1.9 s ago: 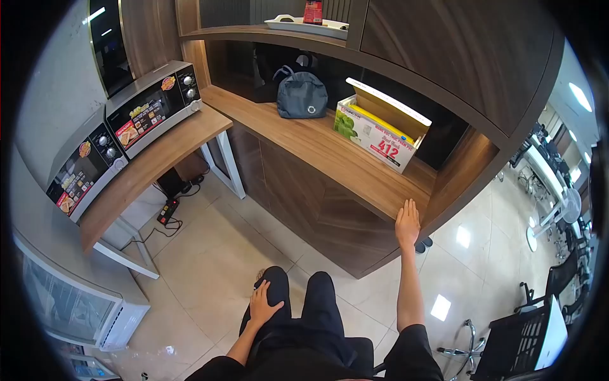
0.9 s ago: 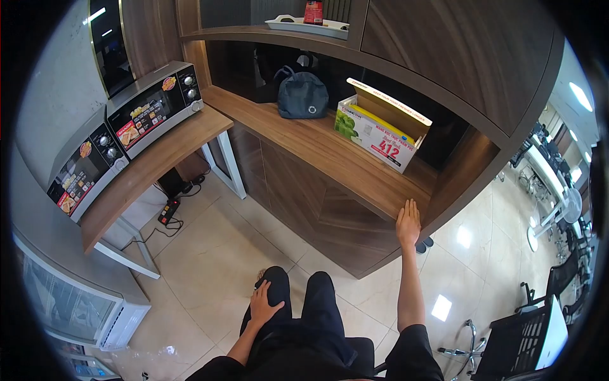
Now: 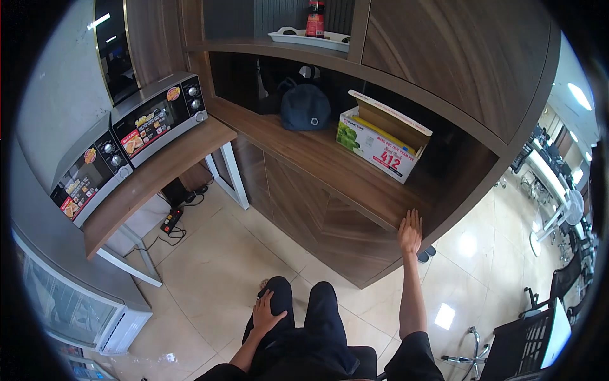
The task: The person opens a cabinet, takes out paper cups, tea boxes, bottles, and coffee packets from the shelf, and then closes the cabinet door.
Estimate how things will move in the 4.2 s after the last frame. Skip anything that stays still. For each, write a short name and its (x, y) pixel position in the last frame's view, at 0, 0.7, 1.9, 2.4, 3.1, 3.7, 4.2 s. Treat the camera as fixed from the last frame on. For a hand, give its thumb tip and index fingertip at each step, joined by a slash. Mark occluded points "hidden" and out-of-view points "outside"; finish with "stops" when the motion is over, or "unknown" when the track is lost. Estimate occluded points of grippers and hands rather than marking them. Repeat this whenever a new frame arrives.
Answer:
wooden cabinet door: (462, 55) (462, 55) (462, 55) (462, 55) (462, 55) (462, 55) (473, 49)
left hand: (287, 313)/(271, 292) (287, 312)/(271, 292) (284, 312)/(272, 293) (283, 304)/(268, 286) (272, 292)/(265, 287) (372, 29)/(347, 9) (372, 47)/(355, 25)
right hand: (406, 219)/(412, 210) (356, 276)/(359, 267) (315, 322)/(315, 319) (312, 314)/(312, 311) (337, 274)/(343, 272) (372, 1)/outside (362, 13)/(364, 9)

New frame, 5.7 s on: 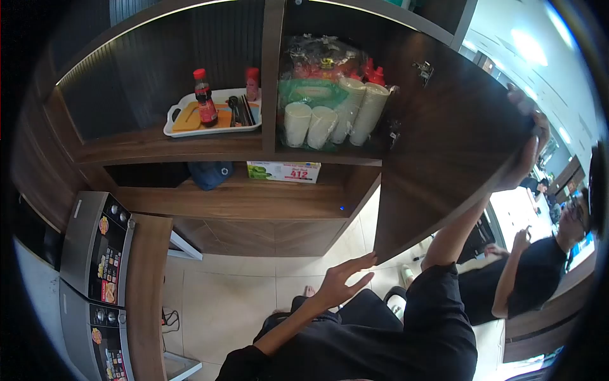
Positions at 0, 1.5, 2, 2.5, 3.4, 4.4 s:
wooden cabinet door: (452, 143) (473, 152) (455, 151) stops
left hand: (371, 276)/(374, 262) (333, 268)/(331, 263) (256, 270)/(254, 269) (258, 257)/(256, 257) (265, 247)/(263, 247) (292, 210)/(283, 202)
right hand: (529, 142)/(530, 107) (516, 192)/(517, 182) (325, 252)/(328, 244) (336, 221)/(343, 203) (334, 227)/(335, 208) (321, 227)/(319, 218)

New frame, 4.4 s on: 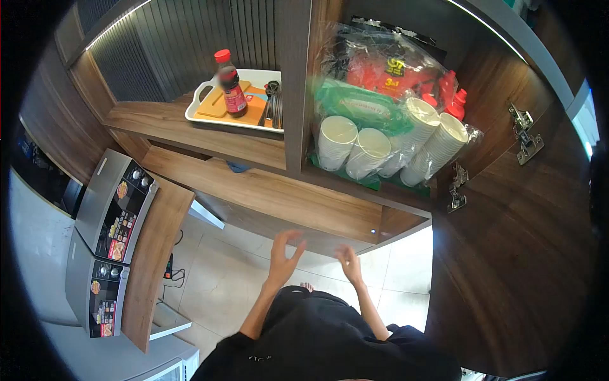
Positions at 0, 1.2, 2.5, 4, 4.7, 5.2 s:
green-printed bag of short paper cup stacks: (357, 136) (332, 237) (147, 226) (140, 220) stops
left hand: (304, 245)/(297, 232) (298, 256)/(275, 228) (145, 248)/(142, 243) (224, 271)/(226, 265) (393, 169)/(385, 137) (411, 143)/(397, 121)
right hand: (339, 255)/(340, 245) (327, 244)/(340, 227) (159, 223)/(157, 214) (286, 288)/(298, 284) (427, 188)/(451, 179) (431, 166)/(457, 153)

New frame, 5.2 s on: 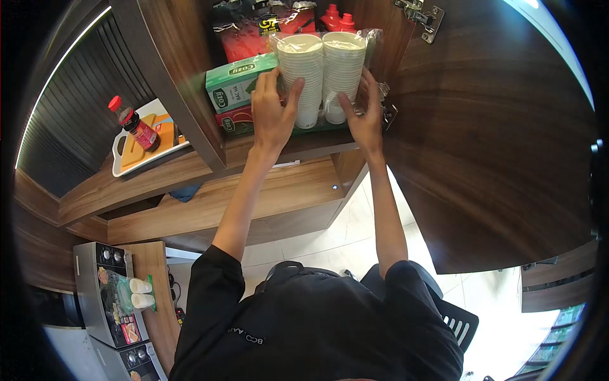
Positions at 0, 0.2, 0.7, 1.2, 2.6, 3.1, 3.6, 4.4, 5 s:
clear bag of tall paper cup stacks: (322, 78) (325, 68) (273, 109) (176, 255) (144, 292) stops
green Cozy tea box: (238, 83) (238, 83) (238, 83) (238, 83) (238, 83) (238, 83) (238, 83) (250, 92) (273, 148)
red Cozy tea box: (236, 120) (236, 120) (236, 120) (236, 120) (236, 120) (236, 120) (236, 120) (286, 124) (252, 177)
left hand: (305, 83)/(284, 70) (302, 67)/(281, 51) (226, 164)/(188, 132) (174, 281)/(157, 281) (150, 301)/(148, 305) (205, 263)/(198, 254) (256, 154)/(228, 135) (297, 104)/(259, 78) (312, 180)/(279, 152)
right hand: (340, 94)/(362, 69) (343, 89)/(372, 62) (288, 163)/(344, 104) (188, 265)/(183, 243) (168, 263)/(170, 258) (220, 242)/(225, 232) (294, 131)/(299, 114) (270, 135)/(287, 97) (289, 192)/(309, 154)

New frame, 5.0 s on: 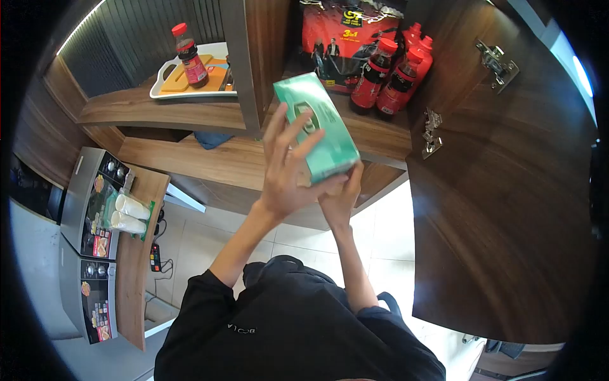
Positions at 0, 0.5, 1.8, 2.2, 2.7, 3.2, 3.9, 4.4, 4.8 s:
green Cozy tea box: (316, 127) (203, 197) (128, 207) (134, 177) (132, 181) stops
red Cozy tea box: (297, 157) (267, 195) (138, 181) (132, 186) hidden hidden (151, 190) stops
left hand: (340, 173)/(322, 130) (223, 234)/(183, 215) (128, 206)/(114, 204) (137, 176)/(123, 175) (138, 182)/(128, 179) (151, 186)/(144, 182) (240, 212)/(236, 197) (368, 105)/(353, 85) (371, 101)/(352, 88)
right hand: (311, 177)/(345, 149) (262, 225)/(282, 193) (141, 191)/(142, 173) (152, 179)/(154, 178) (137, 176)/(141, 176) (172, 190)/(174, 188) (286, 227)/(296, 221) (379, 104)/(406, 99) (379, 103)/(404, 101)

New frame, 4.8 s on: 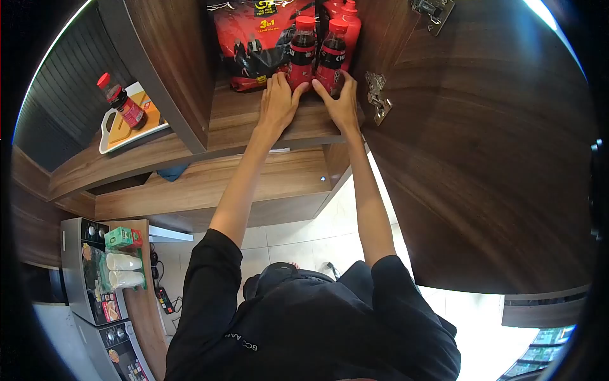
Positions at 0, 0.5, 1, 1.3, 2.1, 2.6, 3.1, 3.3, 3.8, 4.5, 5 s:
dark sauce bottle with red cap: (302, 55) (296, 64) (220, 180) (154, 249) (138, 262) (135, 206) (141, 198) stops
dark sauce bottle with red cap: (330, 58) (329, 68) (266, 157) (177, 220) (152, 192) stops
red and black G7 coffee bag: (257, 40) (257, 40) (257, 40) (257, 40) (257, 40) (257, 40) (257, 40) (257, 40) (257, 40) (262, 39) (259, 60)
left hand: (306, 84)/(285, 77) (305, 89)/(288, 80) (239, 207)/(218, 185) (174, 254)/(158, 244) (144, 259)/(140, 257) (141, 206)/(134, 207) (150, 211)/(133, 213) (185, 263)/(173, 261) (198, 277)/(191, 270) (262, 75)/(221, 63) (259, 113)/(213, 98)
right hand: (315, 83)/(342, 72) (311, 89)/(328, 80) (249, 173)/(257, 153) (176, 234)/(178, 216) (149, 201)/(151, 192) (181, 221)/(181, 204) (244, 257)/(247, 251) (236, 267)/(238, 264) (185, 254)/(184, 250) (305, 59)/(323, 46) (329, 74)/(328, 70)

